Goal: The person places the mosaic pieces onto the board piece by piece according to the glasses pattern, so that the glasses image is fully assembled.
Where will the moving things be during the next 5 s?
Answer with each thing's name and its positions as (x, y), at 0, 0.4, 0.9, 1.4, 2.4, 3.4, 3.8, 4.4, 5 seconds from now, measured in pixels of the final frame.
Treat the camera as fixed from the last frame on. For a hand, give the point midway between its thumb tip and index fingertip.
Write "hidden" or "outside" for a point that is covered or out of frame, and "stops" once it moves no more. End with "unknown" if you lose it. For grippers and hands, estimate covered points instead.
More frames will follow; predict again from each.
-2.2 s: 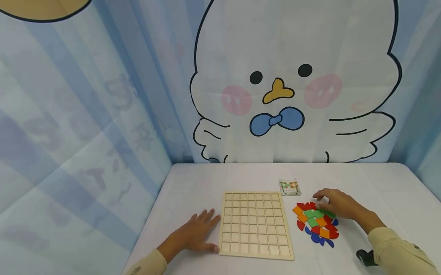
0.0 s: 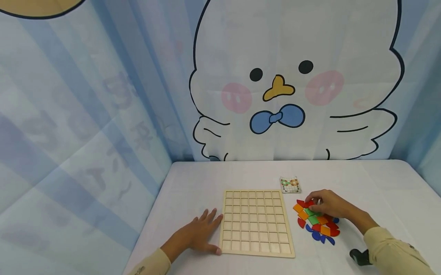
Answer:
red quarter-circle mosaic piece: (308, 204) (305, 203) (301, 204) (297, 206) (285, 201) (278, 200) stops
right hand: (306, 206) (303, 206) (299, 205) (295, 208) (285, 202) (278, 201) stops

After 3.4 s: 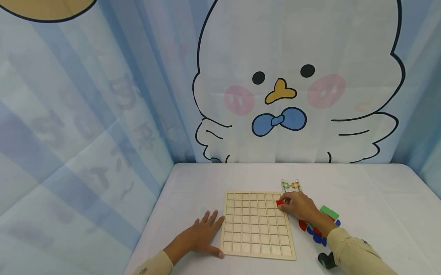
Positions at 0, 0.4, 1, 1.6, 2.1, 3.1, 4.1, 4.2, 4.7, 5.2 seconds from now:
right hand: (279, 203) (279, 204) (277, 204) (279, 205) (278, 205) (293, 203) (294, 210) (294, 211) (292, 208) (289, 207)

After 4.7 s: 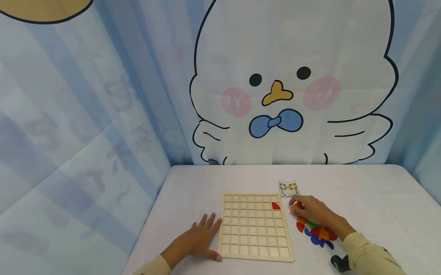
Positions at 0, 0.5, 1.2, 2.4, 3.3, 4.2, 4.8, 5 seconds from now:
orange square mosaic piece: (294, 208) (291, 206) (287, 208) (282, 205) (279, 205) (276, 204) (273, 204) (271, 204)
right hand: (290, 209) (286, 208) (285, 208) (280, 206) (278, 204) (276, 203) (273, 204) (272, 203)

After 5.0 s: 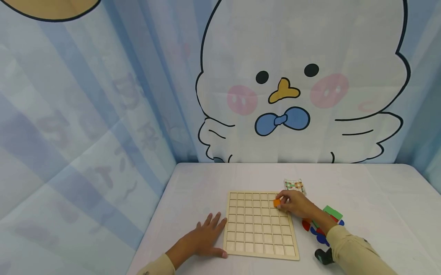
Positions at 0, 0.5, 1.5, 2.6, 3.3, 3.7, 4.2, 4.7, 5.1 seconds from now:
red quarter-circle mosaic piece: hidden hidden hidden hidden (304, 204) (304, 203) (301, 202) (296, 202) (290, 204)
right hand: (277, 202) (275, 201) (273, 203) (284, 195) (301, 204) (302, 206) (298, 203) (291, 204) (287, 204)

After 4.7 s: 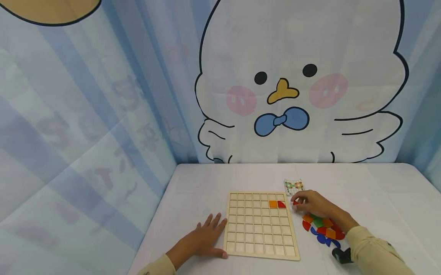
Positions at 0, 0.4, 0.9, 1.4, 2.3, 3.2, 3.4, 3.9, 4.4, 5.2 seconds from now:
red quarter-circle mosaic piece: (296, 202) (290, 204) (284, 204) (278, 203) (269, 203) stops
right hand: (291, 204) (287, 204) (283, 204) (278, 202) (268, 203) (267, 203) (267, 203) (268, 201) (285, 198) (306, 210)

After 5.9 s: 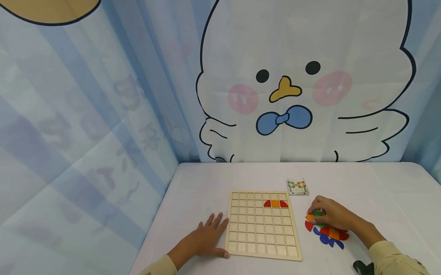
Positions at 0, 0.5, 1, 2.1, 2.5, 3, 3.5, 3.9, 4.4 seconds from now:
orange square mosaic piece: (310, 217) (310, 215) (305, 214) (287, 211) (282, 212) (277, 210) (273, 209) (271, 210) (267, 210)
right hand: (307, 218) (307, 218) (301, 213) (285, 211) (282, 211) (277, 210) (273, 208) (271, 210) (267, 211)

